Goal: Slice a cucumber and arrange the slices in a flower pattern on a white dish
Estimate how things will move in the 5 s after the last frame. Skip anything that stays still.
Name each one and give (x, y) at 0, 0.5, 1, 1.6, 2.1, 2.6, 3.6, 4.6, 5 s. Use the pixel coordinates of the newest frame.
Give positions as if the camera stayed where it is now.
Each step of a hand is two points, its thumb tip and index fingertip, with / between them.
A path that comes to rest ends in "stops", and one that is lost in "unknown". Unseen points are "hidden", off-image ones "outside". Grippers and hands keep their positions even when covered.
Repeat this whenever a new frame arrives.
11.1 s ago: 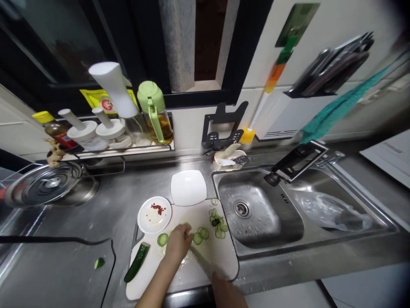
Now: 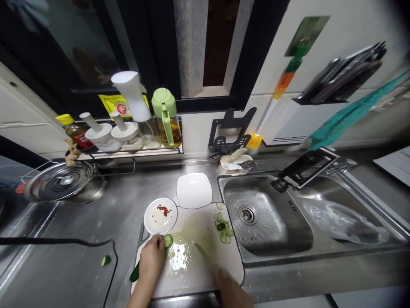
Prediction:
kitchen knife with black handle: (208, 260) (222, 245) (234, 239) (230, 230) (231, 240) stops
white square dish: (194, 190) (194, 190) (194, 190) (194, 190) (195, 190) (197, 196) (200, 244) stops
left hand: (161, 240)/(163, 242) (170, 244)/(172, 238) (169, 246)/(173, 238) (174, 235)/(176, 228) (178, 196)/(180, 197) (179, 203)/(180, 204) (175, 254)/(176, 244) (163, 242)/(167, 244) (181, 249)/(183, 253)
right hand: (231, 290)/(215, 274) (235, 287)/(224, 258) (235, 266)/(228, 247) (225, 248)/(224, 238) (215, 197)/(212, 193) (219, 201)/(215, 200) (224, 256)/(222, 242) (208, 264)/(201, 247) (193, 251)/(185, 242)

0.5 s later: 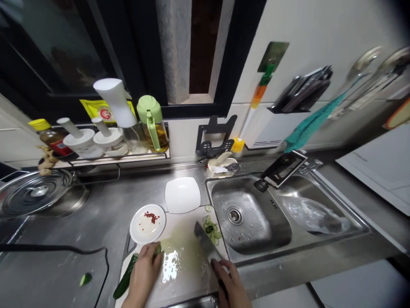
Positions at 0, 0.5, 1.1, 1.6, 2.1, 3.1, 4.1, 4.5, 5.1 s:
kitchen knife with black handle: (209, 246) (221, 239) (217, 231) (218, 240) stops
white square dish: (183, 195) (183, 195) (183, 195) (183, 194) (185, 200) (188, 248) stops
thin cucumber slice: hidden hidden hidden hidden hidden hidden hidden (175, 255) (185, 243)
left hand: (158, 252)/(160, 245) (157, 253)/(161, 245) (162, 242)/(164, 234) (166, 201)/(168, 202) (167, 208)/(168, 208) (163, 261)/(164, 251) (150, 250)/(155, 251) (169, 255)/(171, 259) (185, 239)/(183, 244)
right hand: (222, 287)/(212, 259) (223, 266)/(216, 248) (213, 250)/(212, 239) (202, 199)/(200, 196) (206, 203)/(203, 202) (212, 257)/(211, 244) (196, 267)/(189, 251) (181, 256)/(173, 248) (191, 247)/(189, 249)

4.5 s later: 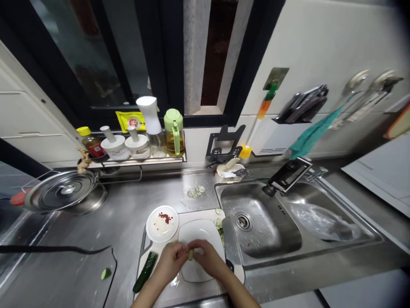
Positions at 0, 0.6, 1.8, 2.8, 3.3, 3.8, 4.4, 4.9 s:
thin cucumber slice: (190, 254) (199, 243) (195, 225) stops
thin cucumber slice: hidden (203, 250) (200, 235) stops
left hand: (186, 253)/(187, 257) (200, 238)/(198, 244) (192, 226)/(193, 221) (193, 228)/(197, 224) (167, 249)/(168, 243) (168, 248)/(171, 251) (195, 240)/(193, 243) (198, 234)/(196, 239)
right hand: (196, 254)/(189, 247) (205, 247)/(203, 249) (204, 232)/(204, 235) (206, 244)/(199, 237) (209, 250)/(201, 244) (207, 256)/(199, 251) (199, 241)/(197, 242) (202, 240)/(202, 243)

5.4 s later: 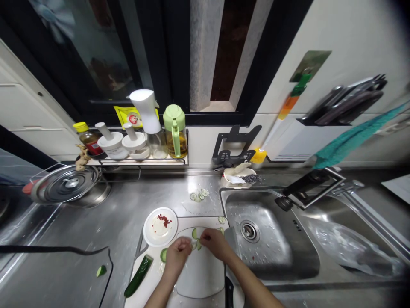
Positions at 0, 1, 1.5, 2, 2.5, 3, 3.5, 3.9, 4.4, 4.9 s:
thin cucumber slice: hidden hidden hidden hidden hidden (174, 261) (195, 264) (203, 269) (209, 261) (211, 259)
left hand: (192, 245)/(190, 244) (189, 241)/(191, 237) (190, 240)/(193, 243) (167, 250)/(170, 246) (162, 258)/(166, 255) (170, 262)/(168, 265) (193, 254)/(192, 263) (203, 266)/(201, 261) (205, 261)/(205, 264) (204, 260)/(207, 263)
right hand: (203, 240)/(201, 243) (202, 231)/(201, 234) (203, 232)/(201, 235) (206, 244)/(205, 249) (203, 267)/(201, 273) (196, 270)/(191, 265) (201, 264)/(200, 267) (208, 269)/(206, 272) (220, 254)/(218, 254) (218, 248)/(216, 251)

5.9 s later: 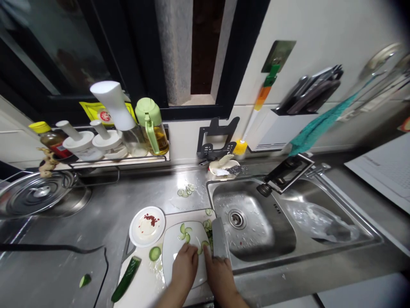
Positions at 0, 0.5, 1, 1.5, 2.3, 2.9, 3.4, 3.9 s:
thin cucumber slice: hidden hidden hidden hidden hidden (159, 256) (187, 260) (198, 257)
left hand: (193, 252)/(199, 253) (194, 251)/(199, 253) (159, 253)/(163, 249) (152, 255)/(155, 252) (152, 254)/(154, 256) (156, 256)/(156, 259) (186, 255)/(186, 257) (197, 253)/(194, 245)
right hand: (215, 263)/(205, 246) (214, 263)/(205, 246) (208, 263)/(202, 249) (203, 266)/(197, 255) (196, 267)/(191, 257) (188, 266)/(182, 258) (192, 258)/(190, 261) (204, 263)/(201, 264)

